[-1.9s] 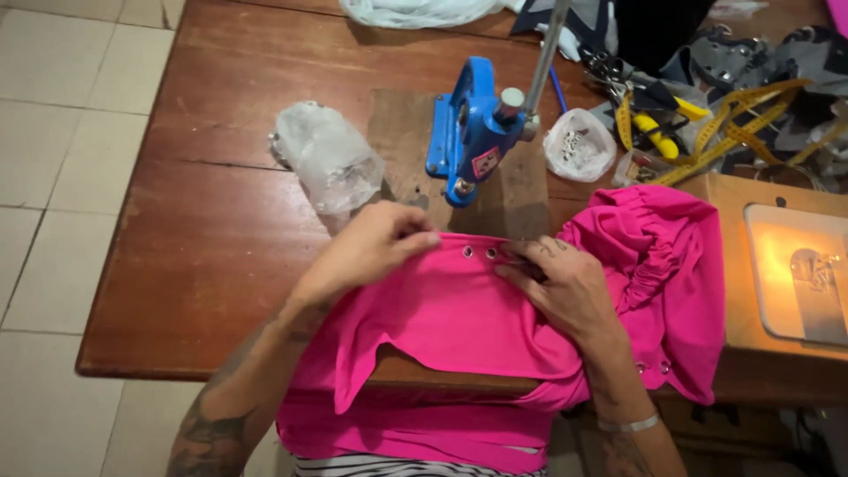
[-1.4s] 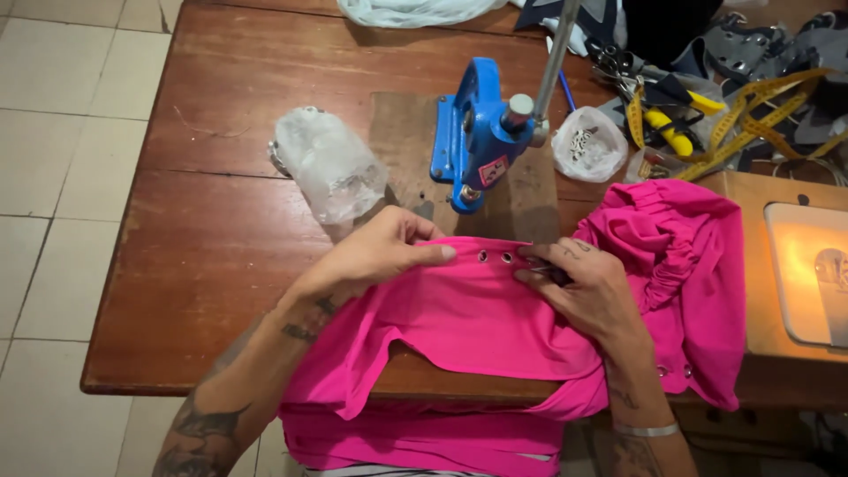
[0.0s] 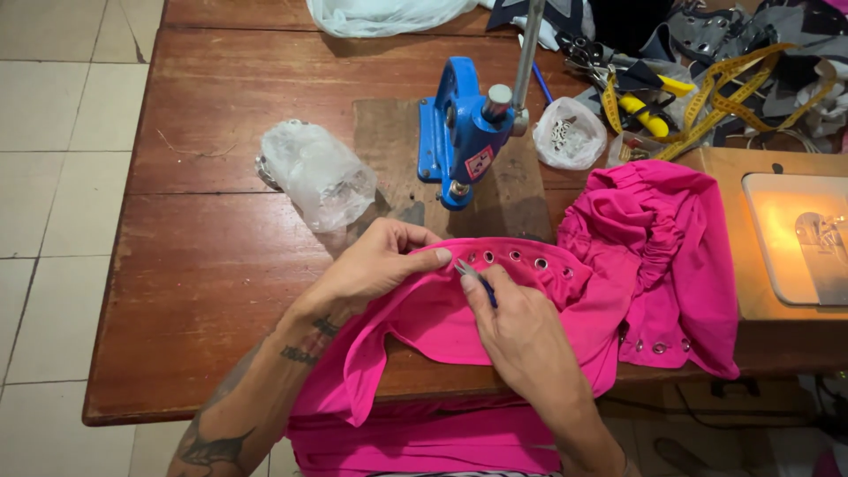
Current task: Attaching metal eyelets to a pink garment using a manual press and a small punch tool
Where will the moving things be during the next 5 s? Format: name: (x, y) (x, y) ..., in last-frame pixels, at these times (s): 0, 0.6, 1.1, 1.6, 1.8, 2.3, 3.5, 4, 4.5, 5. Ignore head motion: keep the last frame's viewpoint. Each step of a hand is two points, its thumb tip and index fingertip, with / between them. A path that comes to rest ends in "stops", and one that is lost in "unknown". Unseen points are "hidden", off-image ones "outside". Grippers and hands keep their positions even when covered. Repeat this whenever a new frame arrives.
right hand: (465, 284)/(476, 293) (485, 298)/(464, 267) (470, 296)/(462, 274) (470, 292)/(480, 294) (469, 291)/(478, 289) (468, 293)/(481, 300) (470, 293)/(475, 291) (462, 288)/(469, 287) (460, 287)/(462, 286) (469, 294)/(476, 291)

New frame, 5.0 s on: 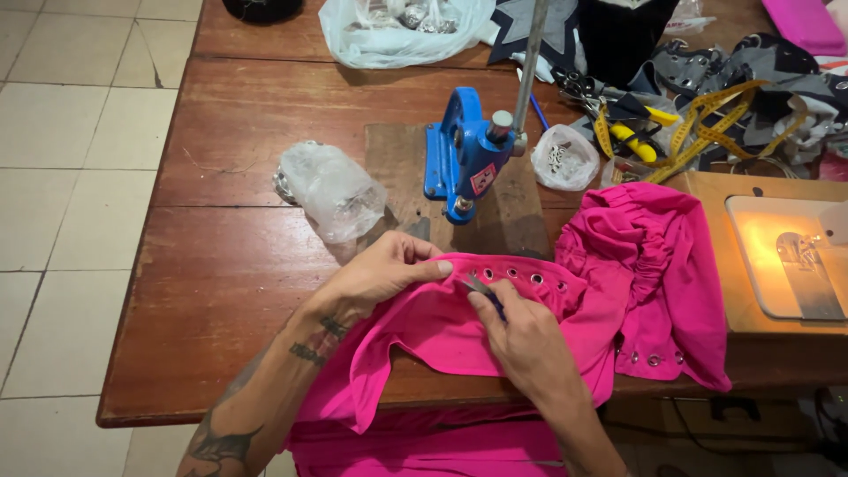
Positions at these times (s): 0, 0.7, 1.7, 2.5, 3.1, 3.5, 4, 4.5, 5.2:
right hand: (473, 304)/(480, 302) (457, 290)/(468, 293) (473, 299)/(479, 298) (478, 305)/(469, 287) (466, 301)/(474, 300) (485, 310)/(463, 279) (469, 301)/(477, 293) (464, 297)/(474, 293) (464, 295)/(473, 294)

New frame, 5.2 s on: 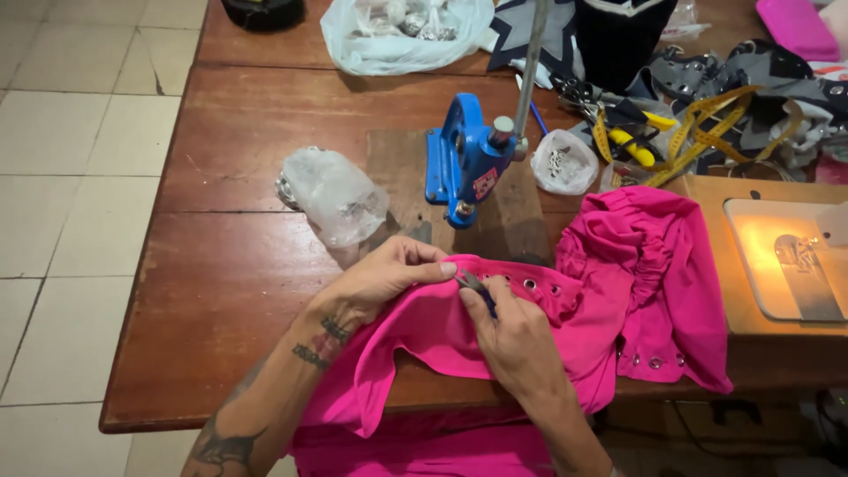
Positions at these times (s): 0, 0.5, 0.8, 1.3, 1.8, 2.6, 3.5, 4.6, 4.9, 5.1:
pink garment: (461, 337) (472, 334) (483, 336) (483, 333) (477, 334) (476, 339) (477, 340) (483, 337) stops
small blue thread snips: (482, 291) (492, 285) (497, 274) (495, 264) (505, 295) (495, 295) (493, 295) (517, 278) (490, 268) (498, 261)
left hand: (458, 271)/(460, 285) (456, 268)/(457, 281) (463, 275)/(460, 284) (465, 279)/(467, 276) (460, 276)/(466, 275) (461, 281)/(468, 279) (459, 280)/(468, 280) (462, 283)/(463, 280) (467, 286)/(467, 282) (469, 271)/(472, 269)
right hand: (466, 300)/(476, 299) (482, 287)/(481, 295) (467, 264)/(464, 258) (471, 254)/(470, 272) (481, 301)/(490, 291) (476, 304)/(480, 296) (479, 302)/(481, 289) (497, 277)/(495, 273) (467, 270)/(470, 266) (476, 256)/(470, 265)

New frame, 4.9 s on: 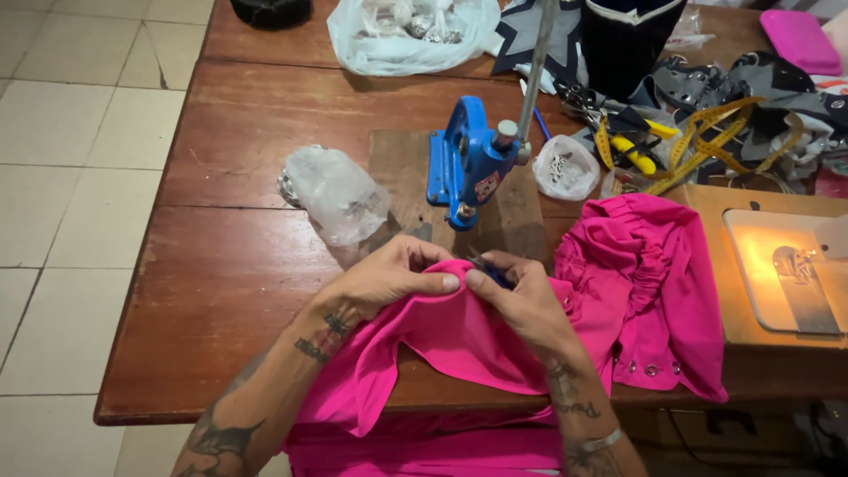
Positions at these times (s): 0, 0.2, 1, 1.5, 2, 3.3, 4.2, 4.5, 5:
pink garment: (485, 339) (484, 336) (500, 332) (548, 313) (476, 339) (487, 337) (488, 289) (485, 281) (484, 280)
small blue thread snips: (490, 270) (498, 265) (539, 235) stops
left hand: (466, 288)/(466, 284) (469, 273)/(472, 271) (456, 266)/(458, 270) (462, 300)/(471, 289) (463, 306)/(465, 275) (464, 311)/(465, 308) (467, 224)/(460, 227) (454, 208)/(447, 212) (451, 208)/(450, 195)
right hand: (467, 272)/(470, 268) (476, 258)/(470, 268) (526, 244)/(543, 225) (394, 266)/(378, 246) (304, 192)/(301, 178) (462, 218)/(503, 189) (470, 210)/(470, 222) (470, 200)/(472, 211) (464, 194)/(466, 205)

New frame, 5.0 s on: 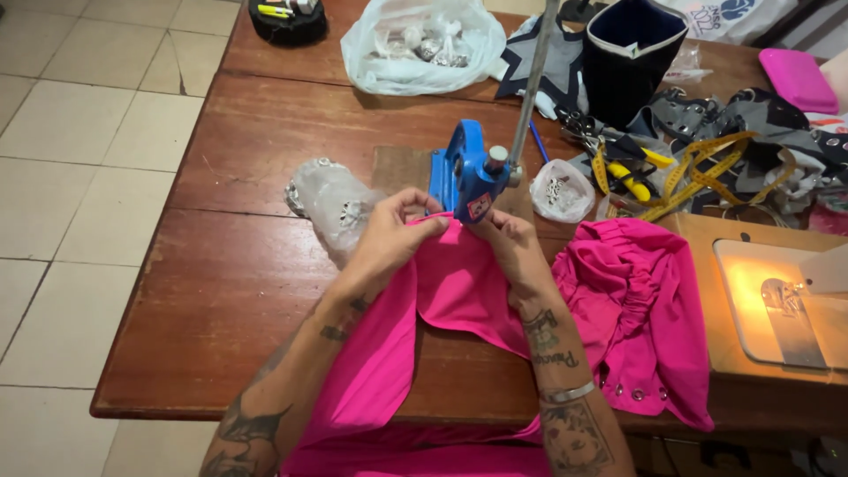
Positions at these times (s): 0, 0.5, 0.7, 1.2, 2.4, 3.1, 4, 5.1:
pink garment: (474, 297) (483, 297) (483, 297) (482, 303) (494, 312) (495, 315) (496, 319) (471, 324)
left hand: (446, 225)/(446, 212) (460, 234)/(461, 218) (461, 239)/(460, 221) (461, 245)/(457, 221) (464, 246)/(458, 223) (464, 243)/(458, 220) (464, 243)/(460, 220) (466, 244)/(463, 227)
right hand: (458, 213)/(460, 223) (462, 211)/(464, 223) (460, 212)/(461, 222) (466, 224)/(465, 231) (554, 197)/(550, 187) (566, 211)/(562, 200) (566, 190)/(563, 176) (460, 227)/(469, 218)

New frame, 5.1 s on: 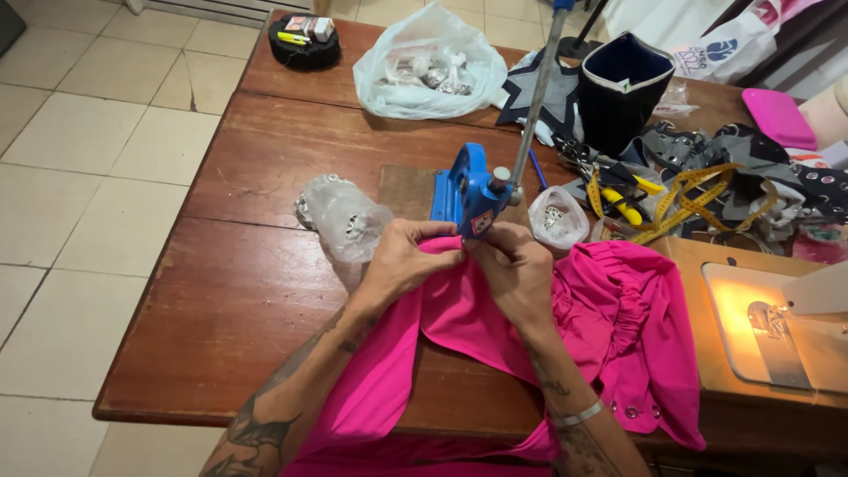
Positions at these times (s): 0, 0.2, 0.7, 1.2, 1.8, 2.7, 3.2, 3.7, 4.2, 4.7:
pink garment: (480, 325) (483, 324) (482, 324) (485, 326) (508, 326) (548, 379) (464, 302) stops
metal lever of the blue eyelet press: (543, 80) (543, 80) (543, 80) (543, 80) (543, 80) (568, 224) (552, 274) (535, 284) (515, 290) (554, 232)
left hand: (470, 257)/(467, 242) (467, 257)/(465, 239) (471, 258)/(469, 241) (461, 257)/(461, 233) (486, 108)/(479, 95) (631, 282)/(657, 314) (631, 413)/(609, 407) (595, 433)/(588, 430) (538, 434)/(555, 445) (660, 270)/(636, 279)
right hand: (465, 241)/(474, 232) (455, 249)/(468, 235) (459, 246)/(467, 233) (458, 249)/(472, 235) (459, 246)/(464, 230) (486, 237)/(490, 226) (465, 208)/(493, 148) (438, 157)/(459, 165) (437, 163)/(458, 166) (476, 185)/(476, 176)

